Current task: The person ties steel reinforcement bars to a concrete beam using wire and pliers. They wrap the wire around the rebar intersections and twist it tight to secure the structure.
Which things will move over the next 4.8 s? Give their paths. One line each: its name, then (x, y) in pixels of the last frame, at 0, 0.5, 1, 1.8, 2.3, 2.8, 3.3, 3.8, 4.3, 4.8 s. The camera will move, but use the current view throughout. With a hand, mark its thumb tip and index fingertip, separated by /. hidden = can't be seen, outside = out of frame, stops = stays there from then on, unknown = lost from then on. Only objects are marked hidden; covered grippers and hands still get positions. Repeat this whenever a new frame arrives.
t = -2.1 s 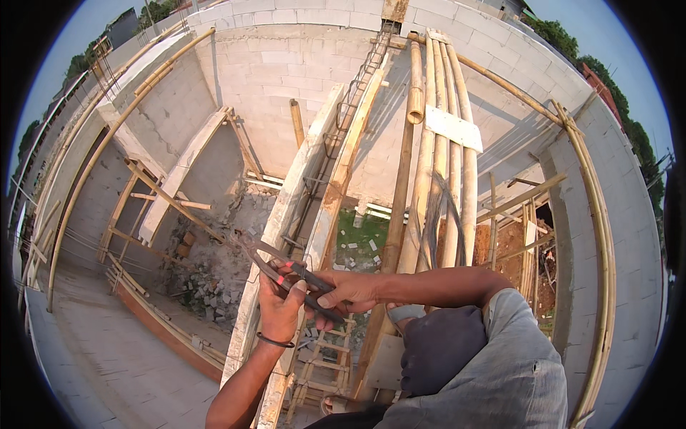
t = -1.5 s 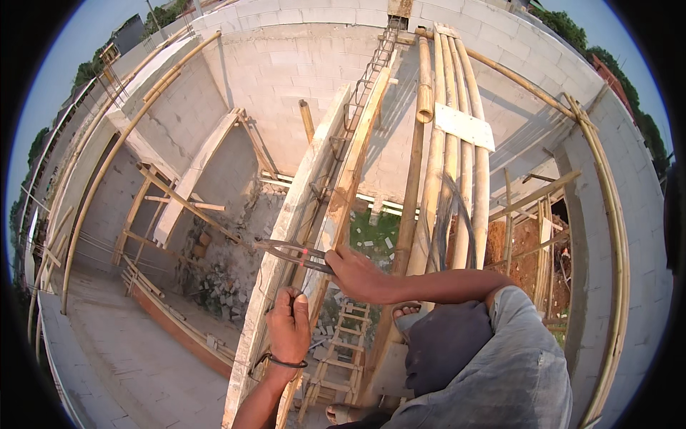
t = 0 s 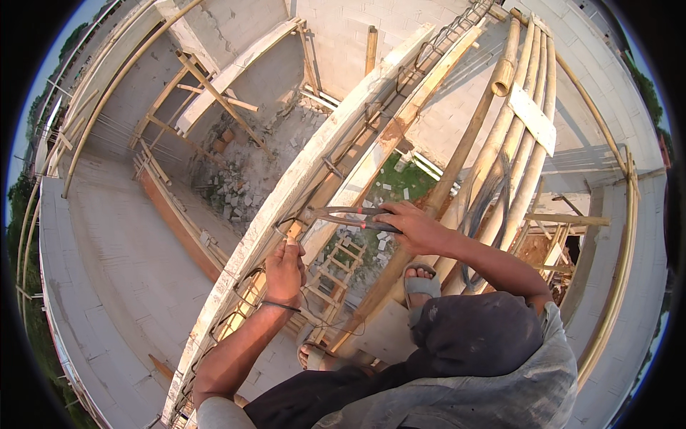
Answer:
dark pliers with red marks: (349, 217) (397, 96) (403, 90) stops
thin tie wire strand: (304, 295) (298, 289) (315, 241) (269, 204) (270, 230) (280, 234) (351, 255) (353, 177) (346, 178) (316, 241)
left hand: (292, 237)/(299, 253) (272, 232)/(285, 242) (269, 166)/(291, 162) (142, 160)/(145, 152) (146, 180)/(151, 174) (148, 177)/(153, 174) (355, 257)/(358, 221) (325, 221)/(329, 219) (297, 188)/(305, 200) (300, 201)/(296, 212)
right hand: (393, 238)/(375, 220) (411, 121)/(418, 110) (381, 131)/(383, 113) (378, 225)/(371, 232) (375, 257)/(370, 257) (363, 264)/(354, 270) (356, 258)/(349, 248) (402, 141)/(408, 133) (377, 201)/(375, 196) (361, 267)/(357, 260)

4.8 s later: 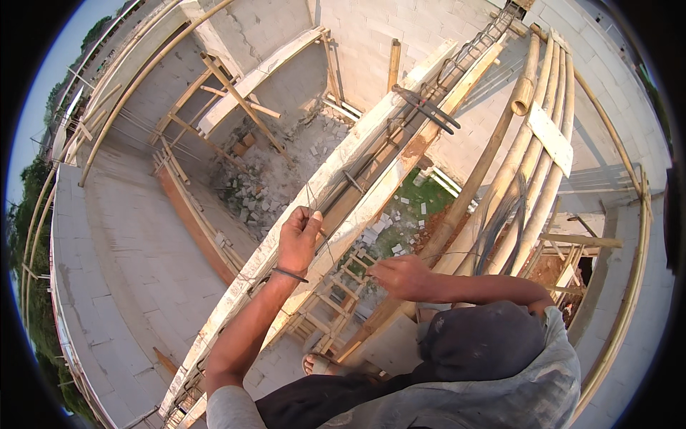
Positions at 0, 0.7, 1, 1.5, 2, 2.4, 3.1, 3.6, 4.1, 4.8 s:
thin tie wire strand: (333, 253) (348, 241) (494, 84) (352, 211) (359, 243) (361, 242) (354, 245) (364, 258) (361, 257) (358, 261)
left hand: (320, 213)/(316, 223) (312, 221)/(313, 239) (330, 236)/(330, 244) (320, 222)/(325, 218) (350, 246)/(350, 243) (352, 247)/(350, 243) (347, 247)/(349, 249) (359, 257)/(355, 261) (360, 258)/(355, 262) (353, 267)/(357, 265)
right hand: (375, 281)/(372, 274) (419, 194)/(412, 187) (511, 134)/(499, 115) (388, 232)/(381, 240) (378, 240)/(368, 243) (377, 241)/(368, 247) (371, 263)/(358, 232) (374, 267)/(364, 259) (363, 270)/(368, 257) (379, 263)/(369, 253)

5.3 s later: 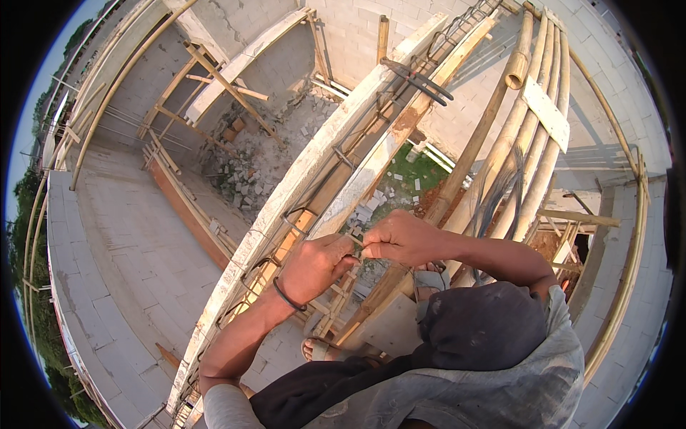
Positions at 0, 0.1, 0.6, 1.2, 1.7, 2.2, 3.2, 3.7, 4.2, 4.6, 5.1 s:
left hand: (355, 264)/(348, 254) (352, 258)/(345, 250) (349, 260)/(342, 255) (359, 263)/(352, 245) (360, 253)/(354, 248) (358, 255)/(353, 245) (354, 256)/(349, 253) (359, 258)/(349, 260) (350, 246)/(348, 256) (348, 244)/(347, 253) (353, 256)/(348, 255)
right hand: (369, 253)/(372, 253) (368, 249)/(369, 254) (370, 262)/(374, 252) (364, 263)/(380, 250) (367, 262)/(381, 246) (371, 256)/(371, 237) (373, 251)/(370, 250) (375, 278)/(380, 264) (366, 250)/(382, 243) (365, 251)/(358, 238) (371, 259)/(366, 251)

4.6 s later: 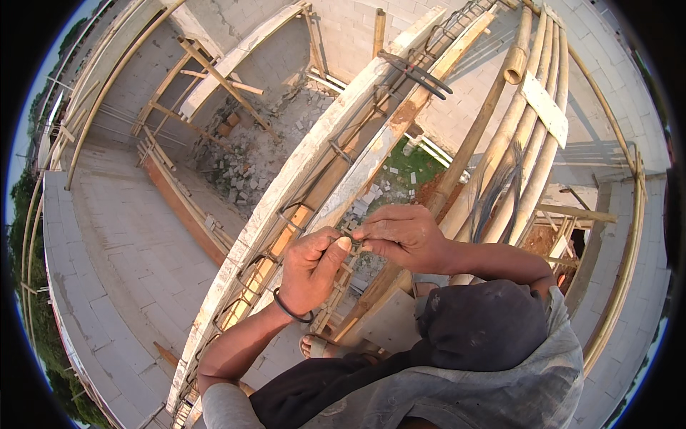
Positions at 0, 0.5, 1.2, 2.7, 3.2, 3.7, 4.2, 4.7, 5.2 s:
thin tie wire strand: (353, 239) (357, 251) (358, 254) (354, 249) (358, 260) (351, 251) (354, 261) (352, 252) (355, 255)
left hand: (347, 242)/(345, 251) (352, 254)/(346, 253) (353, 257)/(346, 258) (335, 244)/(334, 257) (354, 262)/(348, 253) (349, 256)/(342, 249) (350, 267)/(342, 257) (346, 245)/(339, 257) (345, 254)/(343, 235)
right hand: (364, 248)/(356, 235) (370, 257)/(365, 248) (369, 247)/(377, 238) (369, 244)/(379, 238) (363, 259)/(367, 275) (359, 266)/(358, 254) (359, 264)/(365, 264) (362, 268)/(372, 257) (367, 256)/(377, 248)

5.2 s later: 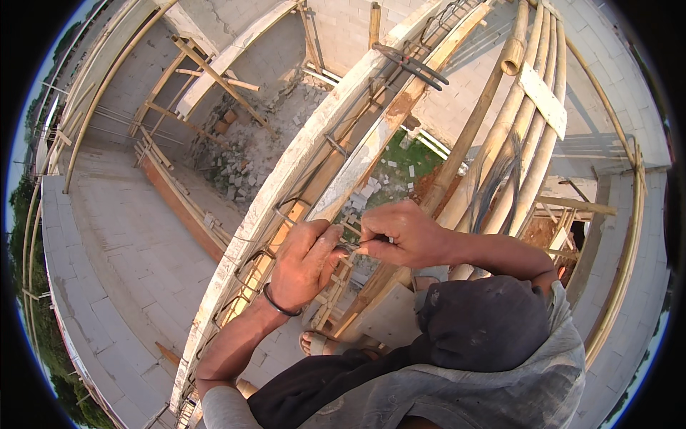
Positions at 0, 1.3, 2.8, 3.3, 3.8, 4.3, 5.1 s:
thin tie wire strand: (352, 250) (353, 253) (362, 257) (325, 173) (288, 93) (256, 98) (273, 130)
left hand: (341, 248)/(338, 229) (345, 254)/(341, 251) (354, 267)/(354, 258) (278, 180)/(276, 180) (237, 131)/(235, 126) (354, 256)/(349, 255) (350, 241)/(347, 244)
right hand: (363, 251)/(374, 242) (366, 257)/(373, 243) (373, 259)/(376, 254) (384, 215)/(375, 188) (344, 99)/(330, 94) (254, 90)/(258, 93) (264, 116)/(265, 123)

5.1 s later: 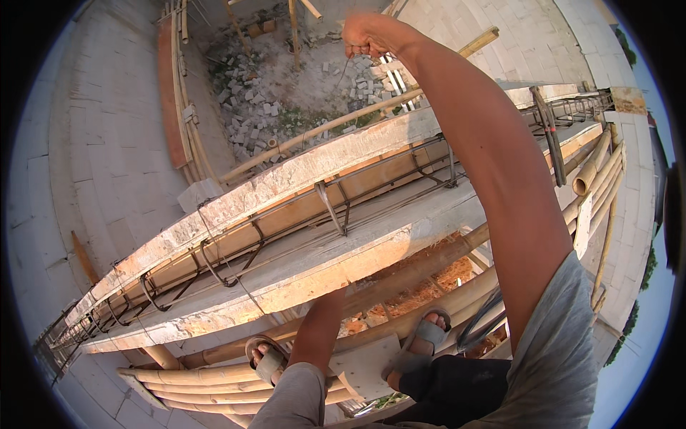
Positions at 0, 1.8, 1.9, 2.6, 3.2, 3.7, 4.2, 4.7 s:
thin tie wire strand: (345, 66) (387, 134) (388, 136) (429, 167) (423, 153) (436, 165) (417, 161) (396, 149)
left hand: (340, 236)/(333, 236) (388, 245)/(381, 241) (386, 245)/(379, 240) (397, 256)/(403, 237) (421, 243)/(421, 237) (417, 223)/(412, 216) (407, 252)/(399, 247) (373, 247)/(374, 239)
right hand: (354, 44)/(348, 53) (431, 179)/(426, 177) (432, 185)/(427, 182) (461, 211)/(449, 207) (449, 181)/(446, 182) (477, 210)/(475, 209) (460, 201)/(459, 203) (465, 201)/(461, 201)

